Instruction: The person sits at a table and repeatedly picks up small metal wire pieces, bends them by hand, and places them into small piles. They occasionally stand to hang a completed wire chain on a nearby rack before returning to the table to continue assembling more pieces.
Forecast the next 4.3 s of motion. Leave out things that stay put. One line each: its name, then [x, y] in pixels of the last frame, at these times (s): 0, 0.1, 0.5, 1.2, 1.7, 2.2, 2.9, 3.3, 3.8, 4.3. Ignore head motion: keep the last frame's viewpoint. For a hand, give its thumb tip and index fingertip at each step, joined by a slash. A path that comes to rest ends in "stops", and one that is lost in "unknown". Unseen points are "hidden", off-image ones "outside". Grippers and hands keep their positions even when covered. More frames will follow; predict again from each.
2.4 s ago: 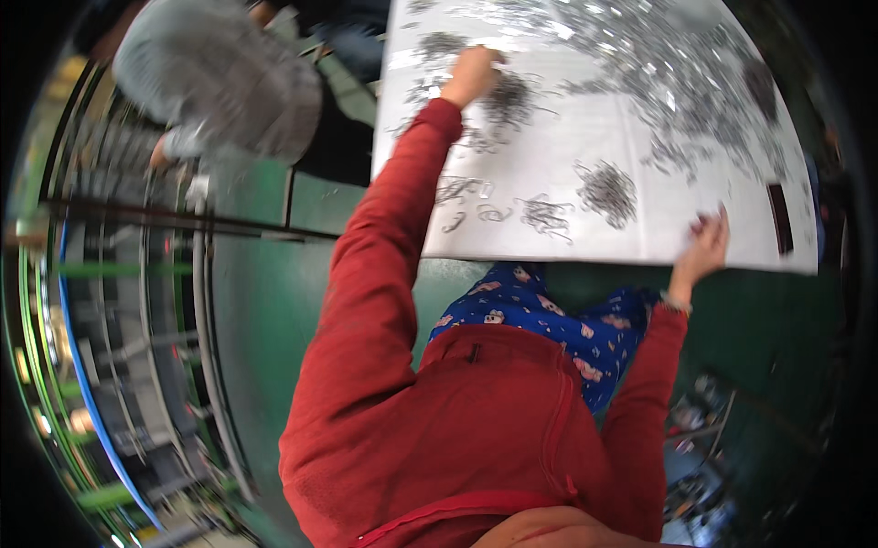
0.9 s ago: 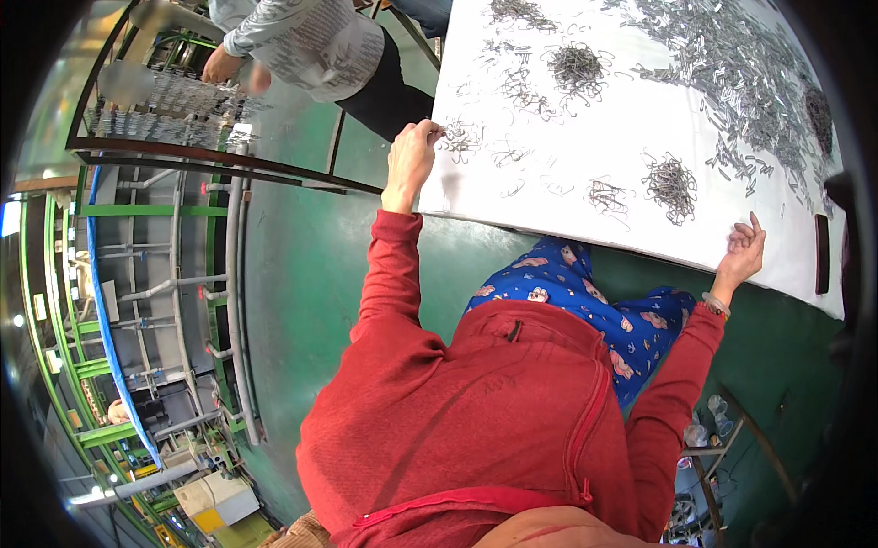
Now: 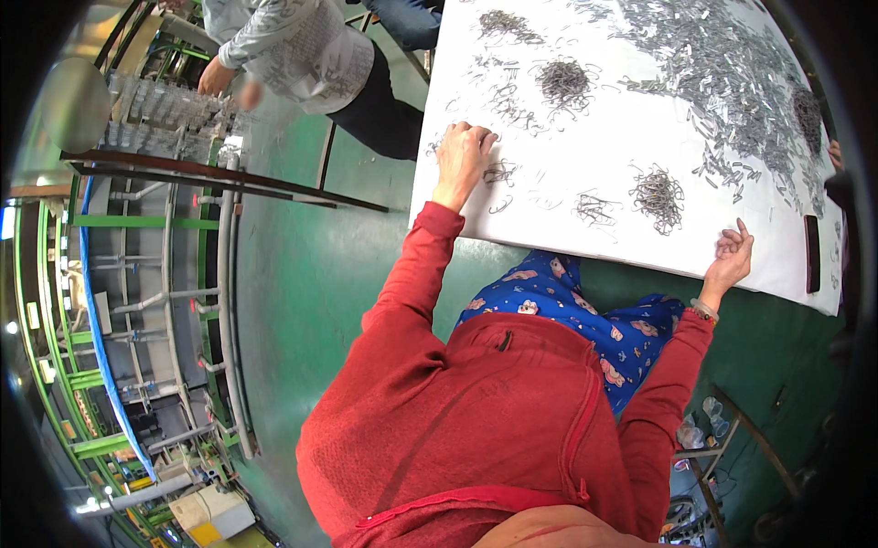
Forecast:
small metal wire hook: hidden hidden hidden [688, 158] [711, 240] [692, 245] [663, 252] [661, 243] [699, 228] [673, 254]
flat silver metal clip: hidden hidden hidden hidden hidden hidden [724, 178] [727, 186] [718, 209] [693, 258]
left hand: [489, 144]/[483, 141] [482, 139]/[473, 149] [485, 81]/[479, 77] [688, 165]/[689, 161] [714, 245]/[705, 237] [731, 244]/[723, 241] [655, 263]/[653, 260] [666, 241]/[669, 238] [691, 243]/[689, 234] [677, 258]/[679, 252]
right hand: [745, 233]/[736, 216] [734, 239]/[733, 223] [733, 213]/[717, 198] [732, 227]/[712, 207] [714, 215]/[699, 207] [694, 209]/[697, 199] [724, 182]/[727, 183] [728, 184]/[727, 185] [721, 212]/[724, 199] [691, 266]/[699, 249]

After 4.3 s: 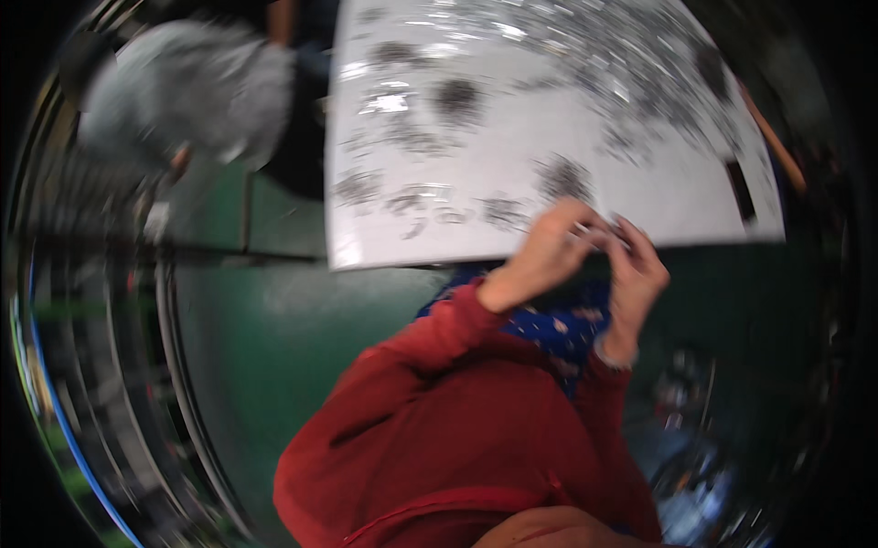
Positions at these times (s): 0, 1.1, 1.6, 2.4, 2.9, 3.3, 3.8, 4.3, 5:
small metal wire hook: [590, 232] [593, 231] [618, 235] [626, 257] [645, 255] [640, 262] [648, 260] [610, 268] [631, 286]
left hand: [596, 235]/[595, 228] [592, 233]/[595, 229] [605, 244]/[605, 236] [503, 120]/[507, 117] [503, 84]/[502, 81] [637, 217]/[628, 219] [651, 249]/[644, 245] [614, 244]/[609, 251] [620, 283]/[621, 280]
right hand: [612, 238]/[616, 220] [624, 170]/[618, 157] [626, 223]/[642, 188] [630, 266]/[637, 249] [639, 267]/[644, 251] [631, 270]/[642, 259] [644, 279]/[661, 266] [633, 155]/[632, 162] [645, 164]/[646, 162]

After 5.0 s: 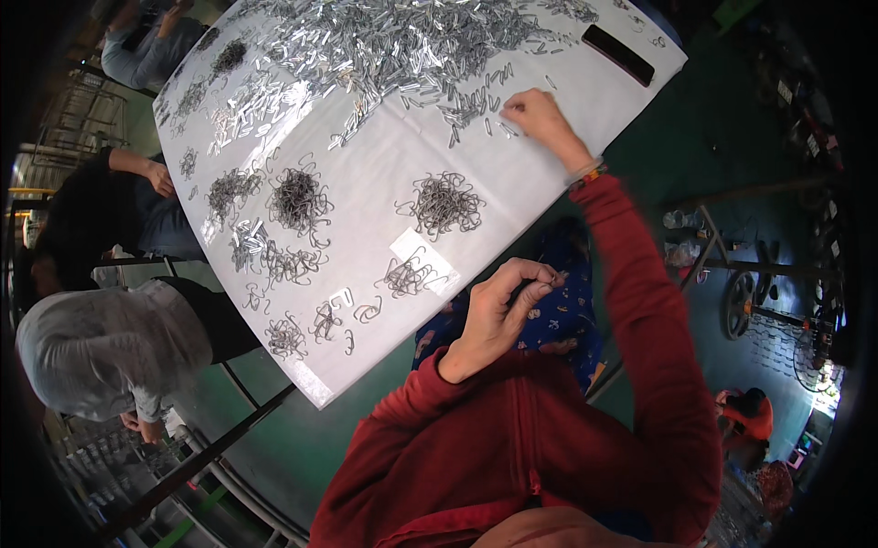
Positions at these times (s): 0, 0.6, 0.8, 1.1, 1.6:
small metal wire hook: [560, 279] [563, 270] [560, 247] [555, 250] [557, 266]
flat silver metal clip: [505, 112] [523, 151] [568, 222] [567, 238] [571, 255]
left hand: [547, 285]/[547, 280] [557, 281]/[554, 268] [556, 264]/[551, 254] [550, 265]/[542, 255] [324, 247]/[323, 243]
right hand: [507, 110]/[507, 105] [531, 156]/[526, 143] [573, 222]/[571, 204] [572, 239]/[574, 222] [579, 254]/[581, 240]

